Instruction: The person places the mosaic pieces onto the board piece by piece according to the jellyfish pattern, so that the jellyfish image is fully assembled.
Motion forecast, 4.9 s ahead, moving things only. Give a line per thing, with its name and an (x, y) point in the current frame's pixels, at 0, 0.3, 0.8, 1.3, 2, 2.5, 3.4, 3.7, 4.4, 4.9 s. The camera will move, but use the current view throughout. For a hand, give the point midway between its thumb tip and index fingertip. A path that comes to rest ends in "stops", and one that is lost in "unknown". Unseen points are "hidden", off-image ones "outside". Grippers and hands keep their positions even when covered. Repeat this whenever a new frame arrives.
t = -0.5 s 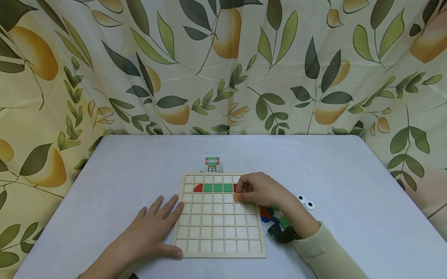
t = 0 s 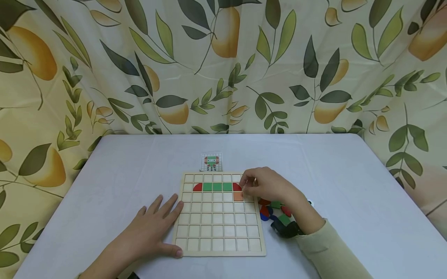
red quarter-circle tile: (272, 192) (272, 192) (270, 191) (270, 188) (251, 186) (242, 196) (237, 207) stops
right hand: (251, 190) (266, 183) (277, 192) (276, 189) (259, 186) (250, 196) (246, 205) (247, 204) (252, 193) (272, 181)

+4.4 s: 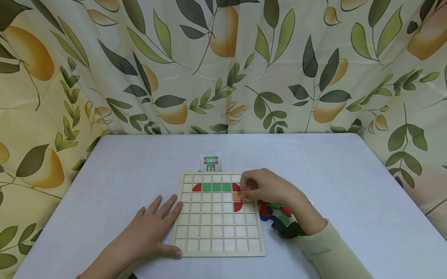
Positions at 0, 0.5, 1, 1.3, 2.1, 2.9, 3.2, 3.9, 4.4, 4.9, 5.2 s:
green square tile: (261, 193) (261, 193) (261, 193) (261, 193) (263, 192) (241, 186) (228, 198) (226, 206) stops
right hand: (251, 193) (271, 181) (267, 194) (270, 194) (270, 192) (249, 185) (236, 195) (235, 204) (236, 205) (236, 206) (241, 200)

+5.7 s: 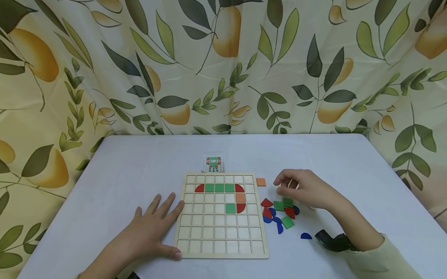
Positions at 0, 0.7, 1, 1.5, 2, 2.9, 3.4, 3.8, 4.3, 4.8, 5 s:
green square tile: (288, 202) (287, 202) (287, 203) (282, 197) (264, 194) (227, 198) (222, 198) (223, 195) stops
orange square tile: (261, 182) (261, 182) (261, 182) (261, 182) (261, 182) (261, 182) (261, 182) (261, 182) (261, 182) (260, 170) (260, 167)
wooden grid board: (220, 214) (220, 214) (220, 214) (220, 214) (220, 214) (222, 207) (223, 202) stops
jellyfish pattern card: (214, 163) (214, 163) (214, 163) (214, 163) (214, 163) (213, 159) (214, 156) stops
pile of loose mosaic tiles: (274, 213) (274, 213) (274, 213) (274, 213) (274, 213) (274, 213) (274, 213) (274, 213) (274, 213) (268, 193) (266, 187)
right hand: (283, 189) (293, 204) (293, 203) (289, 196) (272, 193) (234, 195) (231, 196) (235, 191) (280, 210) unknown

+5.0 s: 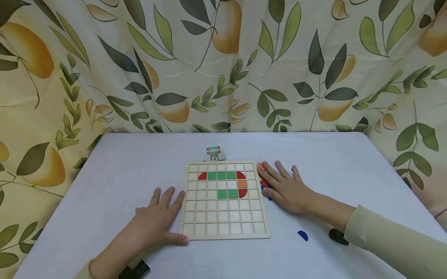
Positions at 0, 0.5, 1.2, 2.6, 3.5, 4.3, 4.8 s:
green square tile: (287, 222) (287, 222) (279, 192) (231, 186) (211, 194) stops
red quarter-circle tile: (289, 213) (289, 213) (289, 213) (289, 213) (289, 213) (283, 194) (279, 182)
blue semicircle tile: (303, 236) (302, 230) hidden (284, 179) stops
right hand: (267, 181) (287, 199) (285, 189) (240, 184) (219, 192) (260, 170) (286, 181)

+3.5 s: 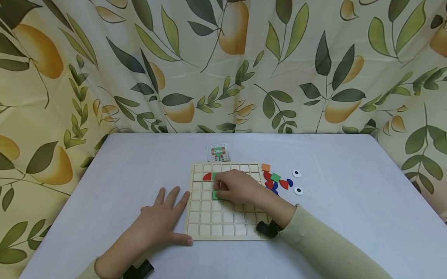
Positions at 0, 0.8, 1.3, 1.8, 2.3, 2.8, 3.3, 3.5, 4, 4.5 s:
red quarter-circle tile: (284, 184) (284, 184) (284, 184) (285, 184) (272, 176) (250, 178) (220, 188) (210, 191) (206, 194) (207, 195)
right hand: (224, 193) (265, 172) (291, 183) (291, 186) (279, 177) (258, 177) (227, 185) (217, 188) (213, 191) (217, 194)

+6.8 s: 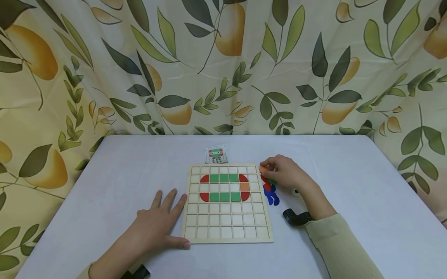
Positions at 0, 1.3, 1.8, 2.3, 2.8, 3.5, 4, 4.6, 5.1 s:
orange square tile: (263, 170) (262, 168) (252, 168) (235, 169) (217, 177) (205, 186) stops
right hand: (268, 169) (270, 165) (259, 165) (242, 167) (224, 176) (211, 185) (211, 185) (212, 188) (235, 176)

